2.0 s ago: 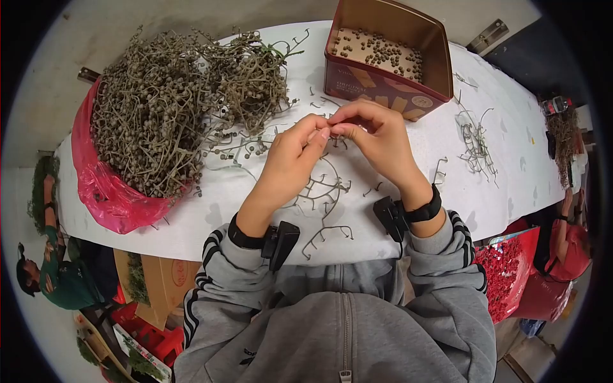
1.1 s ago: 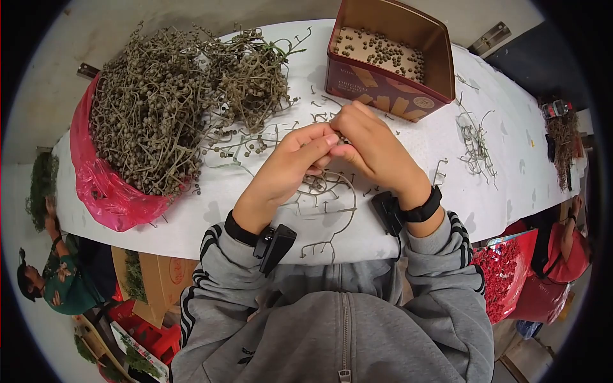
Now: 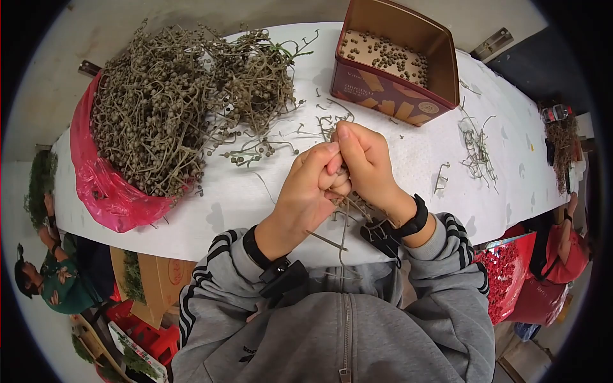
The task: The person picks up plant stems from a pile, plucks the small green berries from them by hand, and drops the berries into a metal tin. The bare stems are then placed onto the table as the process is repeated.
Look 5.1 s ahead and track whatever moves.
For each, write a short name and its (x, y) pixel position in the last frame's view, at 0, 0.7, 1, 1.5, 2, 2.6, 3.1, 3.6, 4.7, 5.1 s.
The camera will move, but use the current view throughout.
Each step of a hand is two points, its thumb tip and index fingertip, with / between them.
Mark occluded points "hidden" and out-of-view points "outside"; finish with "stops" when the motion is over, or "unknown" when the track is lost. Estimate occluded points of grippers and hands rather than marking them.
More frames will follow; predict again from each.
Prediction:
long branching berry stem: (345, 201) (342, 186) (340, 183) (340, 169) (346, 173) (339, 190) (350, 162) (324, 160) (322, 188) (325, 190)
maroon metal tin: (395, 61) (395, 61) (395, 61) (395, 61) (405, 60) (410, 63) stops
left hand: (329, 143)/(327, 168) (317, 123)/(322, 149) (314, 116)/(323, 142) (340, 132)/(345, 135) (338, 139)/(352, 147) (304, 126)/(311, 151) (344, 150)/(345, 148) (292, 108)/(298, 94) (336, 133)/(345, 146) (339, 140)/(335, 167)
right hand: (337, 131)/(340, 157) (432, 58)/(431, 54) (387, 84)/(387, 66) (342, 116)/(347, 114) (440, 73)/(439, 62) (367, 116)/(365, 95) (360, 120)/(354, 106) (340, 139)/(335, 124) (352, 121)/(352, 131) (352, 128)/(355, 148)

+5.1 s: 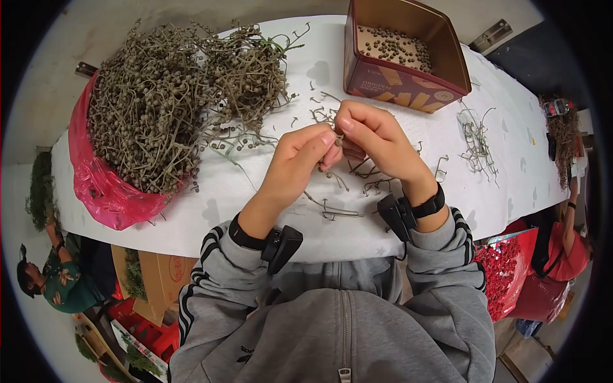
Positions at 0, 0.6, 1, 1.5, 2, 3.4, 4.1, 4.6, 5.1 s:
long branching berry stem: (316, 184) (301, 182) (298, 181) (305, 181) (309, 179) (307, 184) (312, 182) (317, 181) (311, 183)
left hand: (329, 132)/(326, 160) (326, 134)/(338, 154) (288, 104)/(311, 115) (302, 102)/(327, 90) (317, 118)/(330, 135) (301, 107)/(332, 108) (318, 122)/(314, 143) (320, 125)/(322, 148) (321, 120)/(328, 138)
right hand: (342, 120)/(346, 140) (332, 138)/(342, 138) (337, 129)/(338, 139) (328, 119)/(321, 120) (329, 133)/(330, 125) (322, 142)/(320, 137) (335, 118)/(334, 134) (350, 109)/(342, 116) (330, 120)/(330, 109)

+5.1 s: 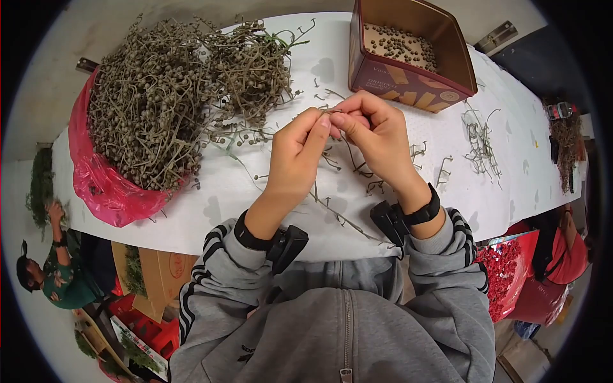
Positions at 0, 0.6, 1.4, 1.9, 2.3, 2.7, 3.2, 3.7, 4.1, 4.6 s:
left hand: (326, 119)/(333, 136) (331, 127)/(328, 152) (322, 116)/(330, 139) (305, 115)/(307, 151) (285, 92)/(315, 82) (319, 109)/(333, 101) (324, 122)/(329, 130) (297, 113)/(305, 133) (324, 117)/(332, 139) (321, 117)/(324, 137)
right hand: (335, 118)/(335, 107) (348, 117)/(338, 131) (328, 123)/(329, 132) (373, 94)/(369, 119) (338, 116)/(331, 116) (333, 123)/(334, 117) (336, 121)/(341, 127) (374, 103)/(368, 121) (342, 112)/(324, 113) (335, 121)/(335, 122)

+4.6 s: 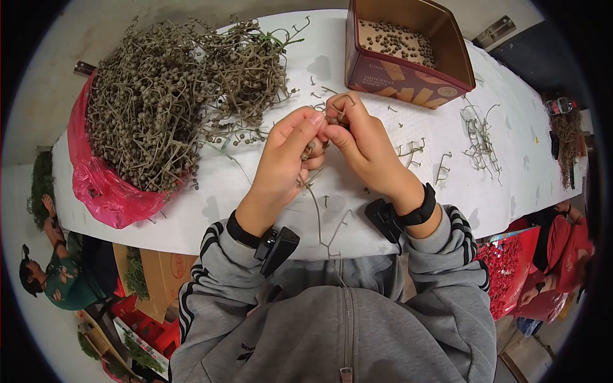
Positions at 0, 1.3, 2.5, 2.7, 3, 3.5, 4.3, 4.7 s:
long branching berry stem: (310, 180) (312, 164) (313, 169) (314, 172) (316, 169) (319, 173) (321, 199) (314, 176)
left hand: (315, 115)/(318, 135) (309, 106)/(313, 105) (323, 128)/(324, 159) (329, 132)/(331, 162) (333, 150)/(329, 177) (335, 136)/(331, 161) (308, 159)/(312, 190) (294, 101)/(317, 120)
right hand: (329, 119)/(329, 120) (326, 120)/(320, 127) (333, 138)/(342, 156) (325, 151)/(327, 160) (326, 163)/(329, 173) (337, 118)/(342, 144) (468, 73)/(451, 105) (458, 20)/(447, 22)

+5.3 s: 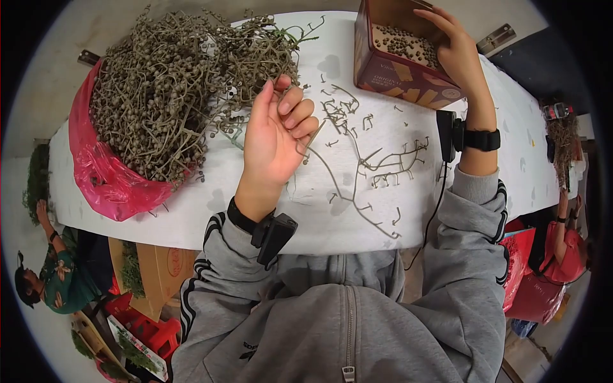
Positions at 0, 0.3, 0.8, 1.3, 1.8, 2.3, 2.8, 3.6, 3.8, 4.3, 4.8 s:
long branching berry stem: (321, 163) (311, 167) (350, 142) (414, 171) (416, 173) (446, 150) stops
greenish berry sprig: (235, 134) (235, 134) (235, 134) (235, 134) (235, 134) (275, 143) (315, 146) (338, 84) (337, 96) (335, 120) (341, 122)
bare curved stem: (391, 158) (391, 158) (391, 158) (408, 163) (409, 163) (440, 144) stops
left hand: (268, 82)/(287, 85) (268, 83)/(286, 87) (318, 96)/(346, 88) (353, 189)/(360, 163) (201, 150)/(213, 129) (259, 164)/(258, 151) (284, 143)/(288, 132) (309, 88)/(319, 84) (313, 90)/(319, 87) (325, 112)/(323, 115) (335, 117)/(330, 109)
right hand: (434, 32)/(420, 8) (442, 33)/(433, 18) (391, 79)/(380, 52) (465, 127)/(456, 118) (420, 184)/(410, 167) (302, 147)/(289, 122) (368, 155)/(356, 144) (363, 98)/(358, 89) (371, 90)/(369, 75) (347, 132)/(345, 124) (362, 108)/(359, 107)

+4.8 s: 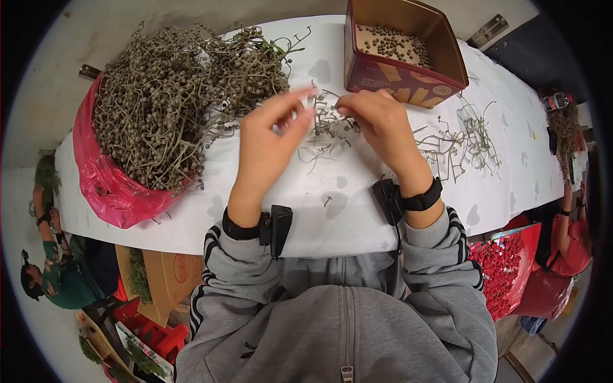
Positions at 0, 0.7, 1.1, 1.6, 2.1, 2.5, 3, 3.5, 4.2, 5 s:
greenish berry sprig: (328, 126) (325, 110) (322, 107) (322, 106) (321, 107) (319, 106) (319, 109) (313, 111) (313, 114) (295, 119)
left hand: (321, 122)/(315, 114) (340, 129)/(343, 131) (327, 112)/(333, 115) (329, 114)/(332, 127) (329, 116)/(336, 131) (325, 114)/(329, 131) (325, 116)/(326, 132) (304, 108)/(307, 127) (316, 114)/(319, 134) (293, 102)/(303, 117)
right hand: (348, 111)/(345, 110) (352, 104)/(344, 104) (337, 112)/(333, 108) (326, 130)/(336, 121) (333, 112)/(334, 125) (326, 114)/(332, 126) (344, 102)/(338, 128) (354, 101)/(336, 126) (340, 113)/(336, 134) (318, 129)/(311, 140)

